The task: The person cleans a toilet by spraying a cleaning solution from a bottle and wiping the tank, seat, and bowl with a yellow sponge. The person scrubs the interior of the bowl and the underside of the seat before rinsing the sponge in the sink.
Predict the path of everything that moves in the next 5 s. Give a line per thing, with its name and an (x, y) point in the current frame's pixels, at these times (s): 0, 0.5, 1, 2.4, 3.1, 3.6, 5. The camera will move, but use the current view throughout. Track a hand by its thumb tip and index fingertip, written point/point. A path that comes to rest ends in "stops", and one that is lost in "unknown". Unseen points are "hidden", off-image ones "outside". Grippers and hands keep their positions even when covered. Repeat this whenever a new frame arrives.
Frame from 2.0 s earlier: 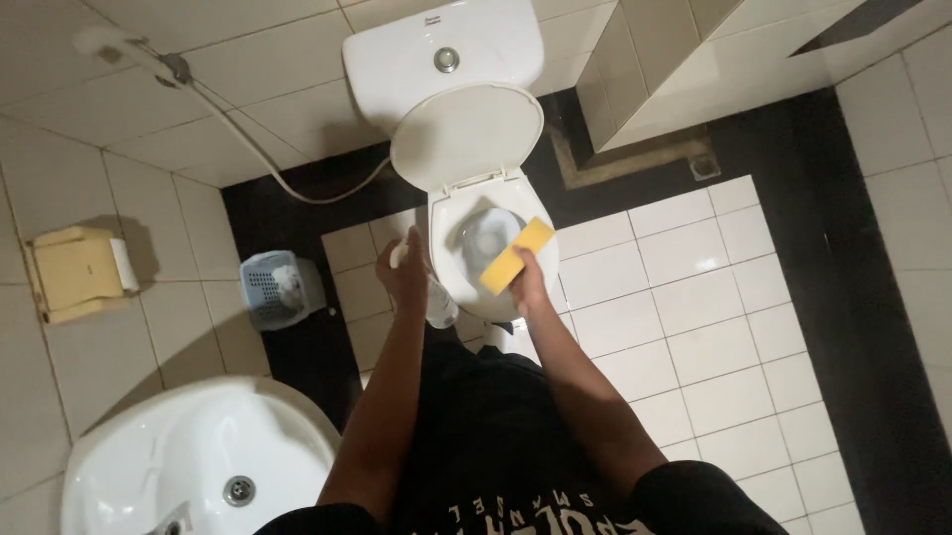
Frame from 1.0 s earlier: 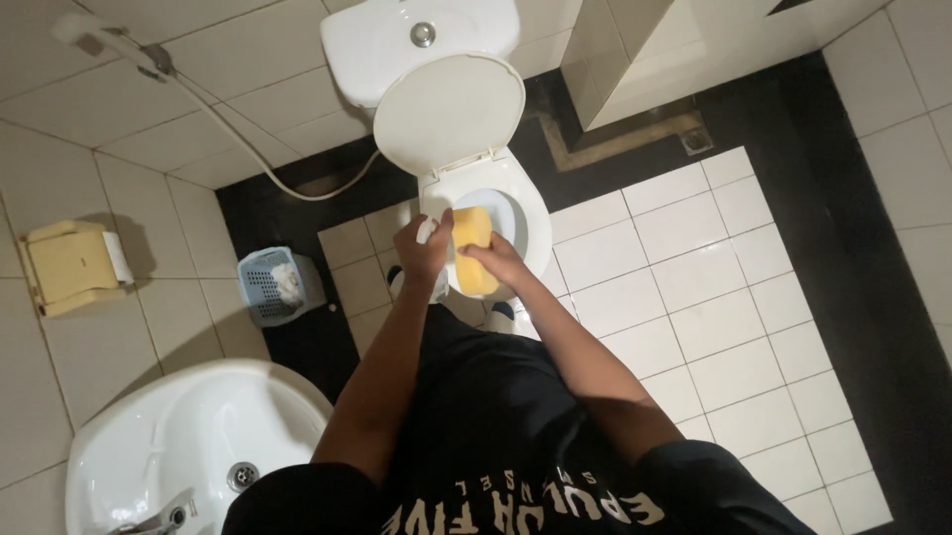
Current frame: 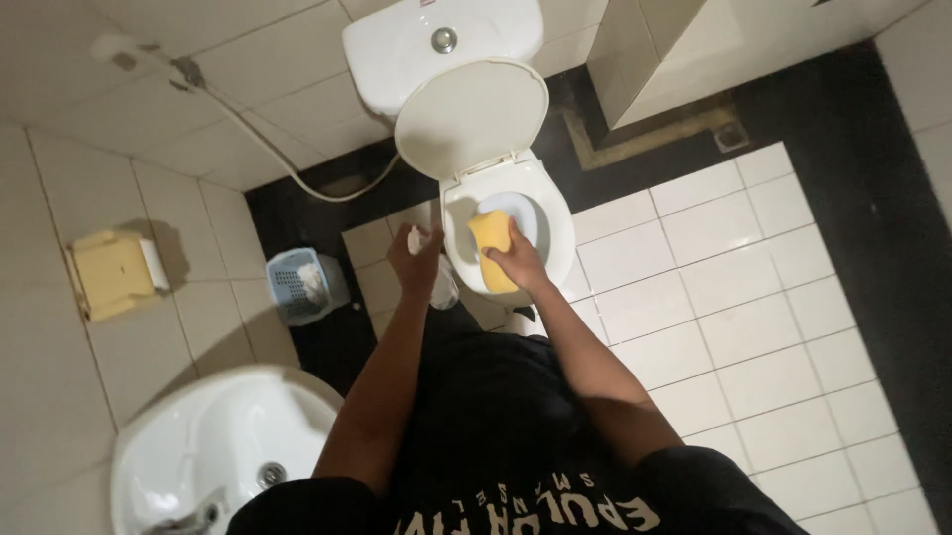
yellow sponge: (494, 250) (498, 251) (471, 216) (508, 123) (460, 190) (481, 161) (465, 184)
clear spray bottle: (437, 278) (426, 263) (453, 209) (456, 182) (425, 190) (421, 194) (430, 211)
left hand: (438, 226)/(428, 239) (445, 216)/(429, 222) (479, 179)/(477, 174) (472, 156)/(468, 161) (436, 173)/(434, 174) (429, 166)/(431, 170) (432, 177)/(433, 184)
right hand: (482, 249)/(510, 220) (498, 234)/(518, 240) (482, 207)/(479, 217) (494, 124)/(533, 130) (457, 206)/(472, 195) (488, 161)/(486, 174) (467, 172)/(468, 182)

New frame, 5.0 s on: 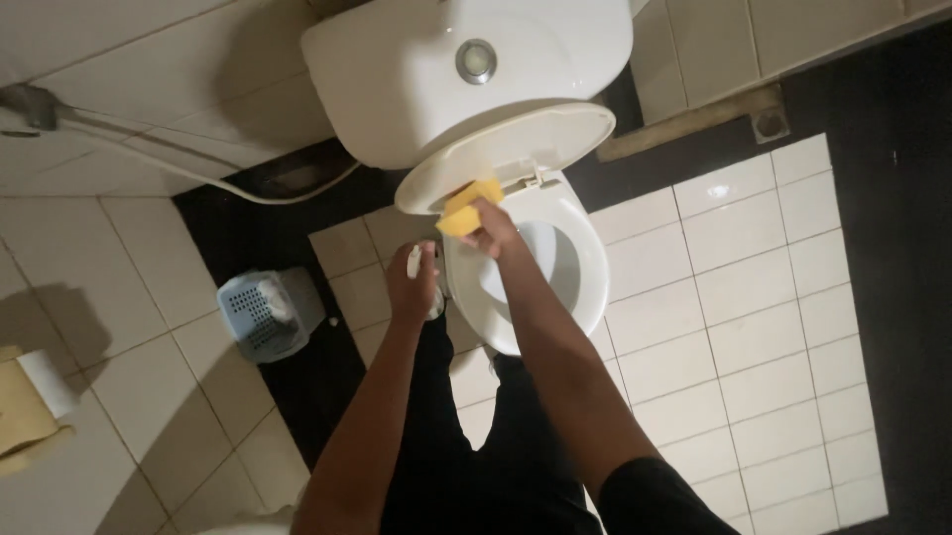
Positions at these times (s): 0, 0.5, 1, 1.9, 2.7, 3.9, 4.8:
yellow sponge: (467, 208) (453, 209) (498, 142) (607, 277) (604, 336) (572, 335) (574, 356)
clear spray bottle: (427, 290) (412, 313) (411, 315) (425, 376) (476, 424) (440, 418) (444, 431)
left hand: (429, 243)/(430, 245) (409, 266)/(408, 261) (402, 265)/(405, 261) (423, 300)/(416, 315) (469, 358)/(474, 378) (445, 355)/(452, 377) (476, 388)/(466, 379)
right hand: (471, 196)/(470, 201) (492, 235)/(475, 201) (469, 201)/(485, 145) (593, 302)/(621, 276) (597, 355)/(619, 326) (580, 350)/(594, 331) (574, 373)/(585, 352)

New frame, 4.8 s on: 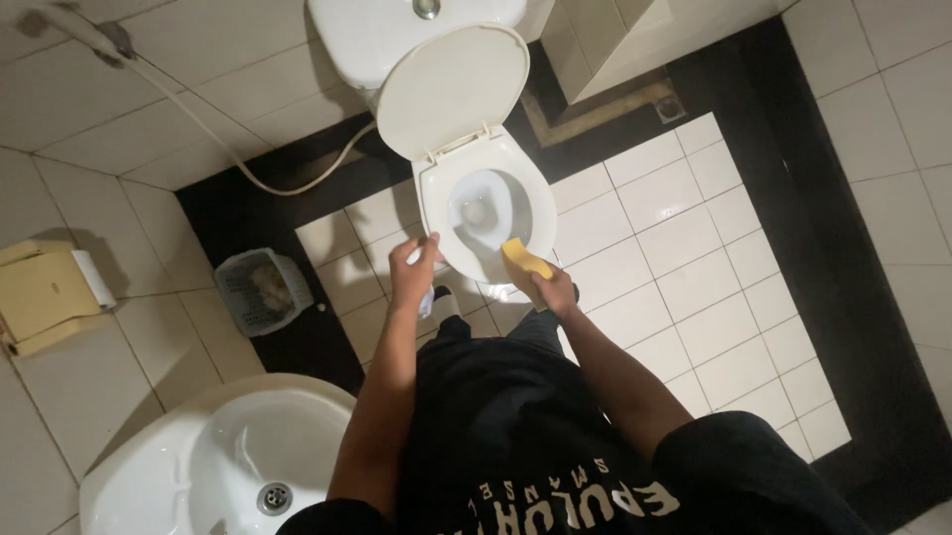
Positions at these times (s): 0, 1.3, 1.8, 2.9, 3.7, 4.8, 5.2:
yellow sponge: (525, 265) (525, 267) (527, 261) (525, 264) (528, 266) (531, 260) (560, 203)
clear spray bottle: (422, 288) (416, 287) (425, 293) (429, 295) (429, 299) (440, 292) (449, 249)
left hand: (444, 240)/(436, 248) (429, 245)/(434, 269) (441, 244)/(443, 266) (443, 242)/(447, 264) (437, 231)/(443, 267) (442, 241)/(449, 261) (452, 216)/(457, 231)
right hand: (527, 274)/(535, 263) (526, 278)/(535, 267) (530, 273)/(539, 261) (535, 289)/(540, 263) (537, 287)/(544, 266) (537, 285)/(547, 264) (560, 226)/(575, 211)

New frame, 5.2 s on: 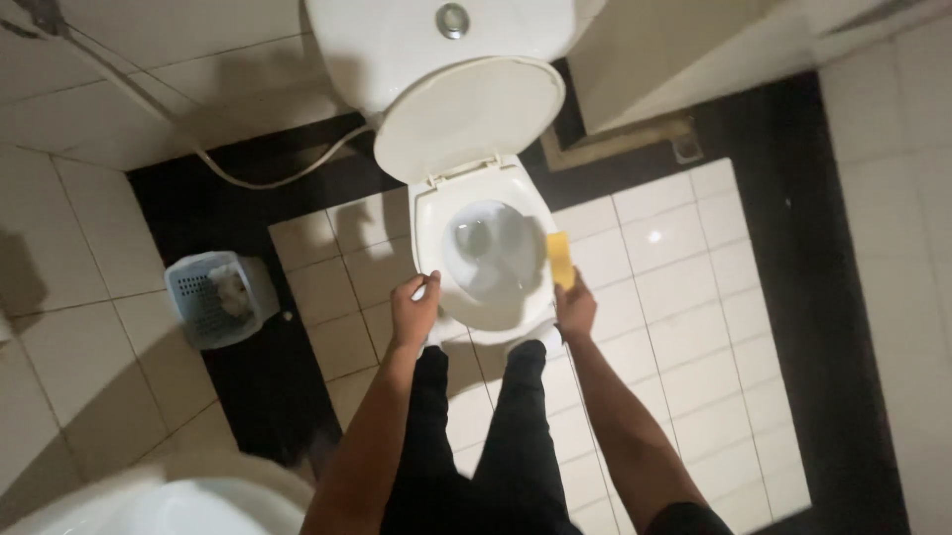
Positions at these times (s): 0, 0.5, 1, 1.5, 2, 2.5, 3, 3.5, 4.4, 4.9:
yellow sponge: (559, 260) (549, 207) (426, 265) (440, 259) (503, 333) (546, 229) (498, 316) (537, 264) (507, 348) (526, 324)
clear spray bottle: (427, 315) (426, 290) (413, 285) (420, 281) (451, 302) (462, 296) (453, 304) (445, 308) (452, 322) (476, 329)
left hand: (435, 278)/(439, 294) (430, 256)/(437, 272) (416, 259)/(422, 274) (428, 252)/(432, 264) (457, 278)/(463, 292) (473, 274)/(478, 291) (461, 278)/(467, 293) (455, 282)/(460, 293) (459, 302)/(467, 314) (489, 311)/(491, 324)
right hand: (556, 287)/(574, 270) (533, 235)/(549, 214) (443, 299)/(435, 284) (458, 283)/(449, 258) (515, 355)/(490, 325) (550, 252)/(548, 226) (496, 336)/(504, 309) (547, 281)/(539, 262) (500, 371)/(515, 338) (519, 327)/(539, 326)

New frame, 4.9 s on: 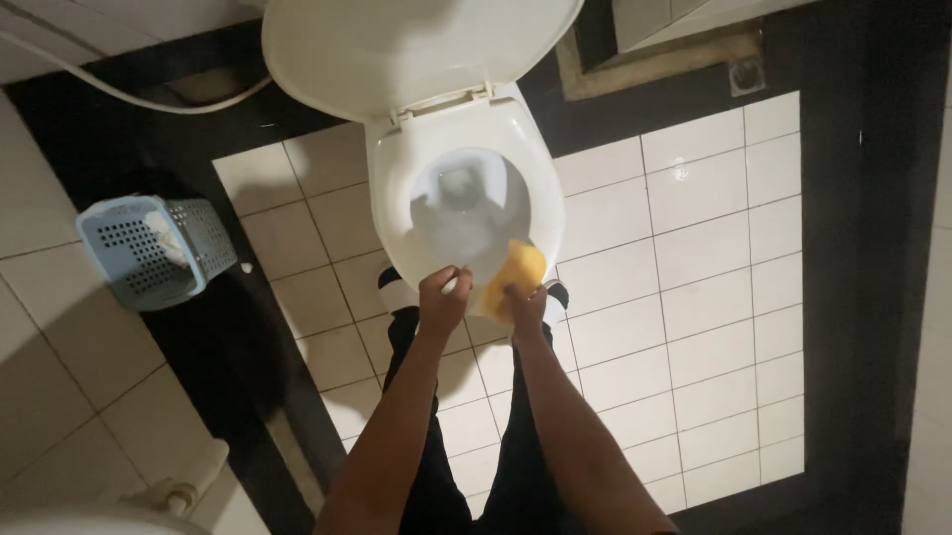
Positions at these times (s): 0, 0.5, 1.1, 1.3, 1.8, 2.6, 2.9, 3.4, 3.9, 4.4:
yellow sponge: (515, 279) (534, 273) (467, 149) (445, 122) (420, 44) (482, 244) (436, 214) (460, 237) (469, 254) (467, 272)
clear spray bottle: (449, 294) (425, 327) (358, 298) (357, 311) (331, 305) (272, 259) (329, 256) (274, 336) (270, 328) (296, 345)
white toilet seat: (467, 208) (467, 208) (442, 117) (431, 97) (397, 5) (403, 36) stops
left hand: (467, 273)/(469, 290) (440, 280)/(441, 302) (369, 230)/(382, 262) (358, 236)/(373, 270) (331, 221)/(348, 259) (258, 197)/(284, 205) (347, 204)/(344, 218) (272, 249)/(276, 301) (265, 259)/(279, 280) (283, 259)/(303, 294)
right hand: (506, 284)/(530, 282) (533, 289)/(546, 271) (458, 192)/(512, 123) (425, 171)/(484, 89) (397, 83)/(446, 34) (480, 245)/(475, 243) (441, 238)/(434, 195) (455, 250)/(472, 234) (464, 265)/(477, 249) (464, 288)/(477, 270)

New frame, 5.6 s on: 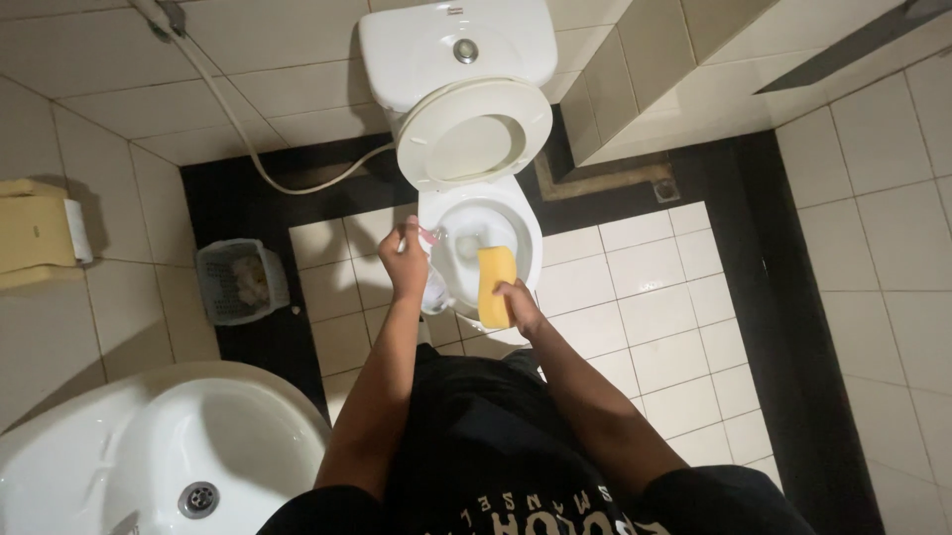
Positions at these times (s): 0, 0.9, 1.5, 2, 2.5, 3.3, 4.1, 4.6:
yellow sponge: (497, 287) (475, 260) (476, 281) (494, 290) (497, 294) (502, 298) (516, 266) (533, 172)
clear spray bottle: (428, 279) (424, 274) (423, 270) (400, 294) (413, 285) (410, 285) (411, 278) (423, 260)
left hand: (415, 220)/(430, 241) (430, 229)/(434, 240) (431, 229)/(433, 238) (382, 228)/(397, 249) (403, 226)/(412, 241) (400, 228)/(415, 249) (411, 218)/(422, 245) (417, 205)/(431, 229)
right hand: (497, 293)/(499, 284) (459, 264)/(497, 230) (465, 283)/(483, 250) (495, 288)/(504, 265) (502, 289)/(507, 273) (508, 292)/(512, 280) (536, 262)/(515, 259) (545, 167)/(536, 170)

